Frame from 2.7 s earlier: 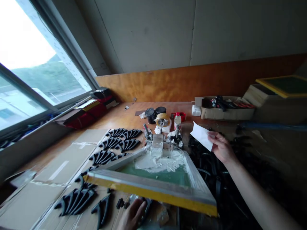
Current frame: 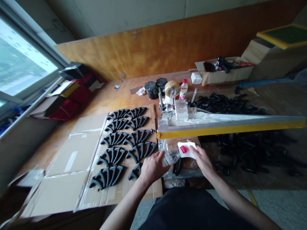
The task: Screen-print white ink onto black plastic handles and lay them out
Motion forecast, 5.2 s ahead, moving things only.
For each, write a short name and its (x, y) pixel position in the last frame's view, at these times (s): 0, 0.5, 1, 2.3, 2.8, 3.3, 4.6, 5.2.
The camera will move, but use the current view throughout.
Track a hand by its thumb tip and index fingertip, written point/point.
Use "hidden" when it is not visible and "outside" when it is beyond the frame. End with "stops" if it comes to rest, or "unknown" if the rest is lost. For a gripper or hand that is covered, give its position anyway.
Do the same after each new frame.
white wiping tissue: (188, 149) (194, 148) (195, 145) hidden hidden (196, 146) (188, 145) (191, 152)
clear plastic bottle with red cap: (173, 156) (182, 156) (180, 153) (147, 115) (152, 109) (157, 104) stops
curved black plastic handle: (141, 174) (141, 174) (141, 174) (141, 174) (141, 174) (141, 174) (136, 171) (178, 157)
left hand: (167, 166)/(164, 158) (176, 164)/(175, 154) (174, 160)/(172, 151) (151, 116)/(147, 114) unknown
right hand: (190, 146)/(187, 141) (200, 146)/(193, 145) (201, 143)/(195, 141) unknown

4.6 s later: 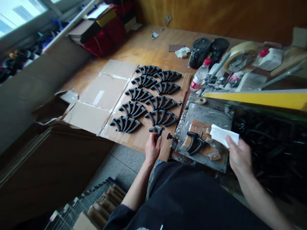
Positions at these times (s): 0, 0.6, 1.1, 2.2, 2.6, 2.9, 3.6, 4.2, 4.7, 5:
white wiping tissue: (224, 136) (221, 144) (224, 145) (303, 162) (248, 148) (241, 144) (225, 150) (235, 158) (291, 154) (240, 144)
curved black plastic handle: (156, 132) (201, 140) (203, 140) (262, 178) hidden hidden hidden hidden hidden hidden
curved black plastic handle: (198, 146) (198, 146) (198, 146) (198, 146) (199, 145) (210, 145) (208, 145) (210, 146) (261, 180) hidden
curved black plastic handle: (192, 142) (192, 142) (192, 142) (192, 142) (191, 138) hidden hidden hidden hidden (200, 143)
left hand: (160, 138)/(158, 137) (216, 154)/(211, 152) (215, 153)/(211, 150) (240, 154)/(246, 146) (195, 146)/(190, 143) (210, 153)/(209, 148) (215, 158)/(212, 155) (214, 158)/(213, 152) (231, 157)/(228, 149) (200, 151)/(198, 147)
right hand: (226, 136)/(225, 133) (227, 151)/(220, 140) (228, 154)/(219, 143) outside (259, 148)/(250, 144) (249, 145)/(240, 141) (229, 158)/(222, 147) (243, 165)/(232, 155) (305, 158)/(300, 153) (248, 146)/(241, 141)

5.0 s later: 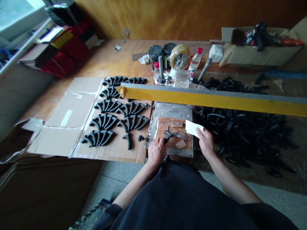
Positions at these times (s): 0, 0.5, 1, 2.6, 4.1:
white wiping tissue: (194, 128) (176, 134) (178, 136) hidden hidden
yellow-edged screen printing frame: (209, 98) (209, 98) (209, 98) (209, 98) (185, 137)
curved black plastic handle: (167, 137) (172, 143) (174, 143) hidden hidden
left hand: (166, 144)/(165, 141) (173, 144)/(173, 142) (173, 144)/(173, 143) (171, 130)/(169, 130) (152, 121)/(157, 120)
right hand: (197, 128)/(195, 126) (182, 140)/(172, 134) (183, 142)/(173, 136) (255, 109)/(258, 103) (213, 115)/(210, 110)

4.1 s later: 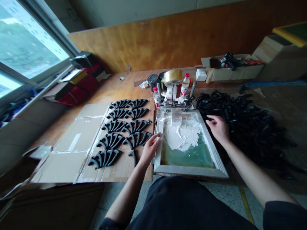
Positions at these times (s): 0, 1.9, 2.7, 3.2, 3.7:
yellow-edged screen printing frame: (186, 142) (207, 110) (206, 108) (206, 108) (185, 142)
curved black plastic handle: hidden (179, 140) (155, 149) (130, 157) (130, 157)
curved black plastic handle: hidden hidden (226, 130) (178, 141) hidden
left hand: (157, 132)/(161, 131) (149, 111)/(157, 110) unknown
right hand: (208, 123)/(205, 119) (191, 130)/(194, 130) (225, 133)/(229, 129) (179, 141)/(176, 139) unknown

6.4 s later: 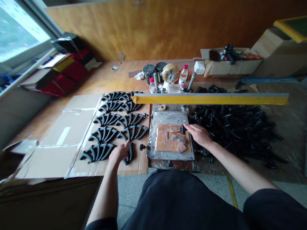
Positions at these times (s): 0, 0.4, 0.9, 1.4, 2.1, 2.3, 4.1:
yellow-edged screen printing frame: (206, 99) (202, 113) (178, 134) (179, 134) (199, 117) (212, 94) (187, 133)
ink-covered squeegee: (174, 89) (174, 89) (171, 118) (172, 134) (173, 99) stops
curved black plastic handle: (184, 128) (174, 135) hidden hidden (118, 159) stops
right hand: (190, 131)/(184, 125) (179, 135)/(177, 133) (172, 121)/(171, 114) (177, 134)/(175, 135) (202, 103)/(201, 105) (186, 124)/(189, 125) unknown

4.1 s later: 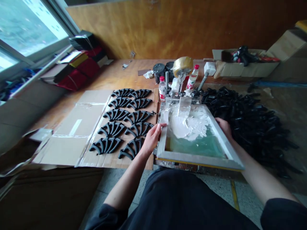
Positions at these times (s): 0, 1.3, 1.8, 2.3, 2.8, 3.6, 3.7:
yellow-edged screen printing frame: (194, 133) (188, 136) (221, 98) (187, 96) stops
ink-covered squeegee: (185, 107) (184, 113) (188, 86) hidden hidden hidden hidden
curved black plastic handle: hidden hidden (183, 134) (144, 146) (120, 160) (120, 157) (120, 154)
left hand: (160, 125)/(166, 125) (164, 135)/(163, 130) (155, 98)/(164, 96) (148, 145)/(153, 148) (126, 156)/(130, 165) (128, 155)/(128, 164) (129, 154)/(127, 163)

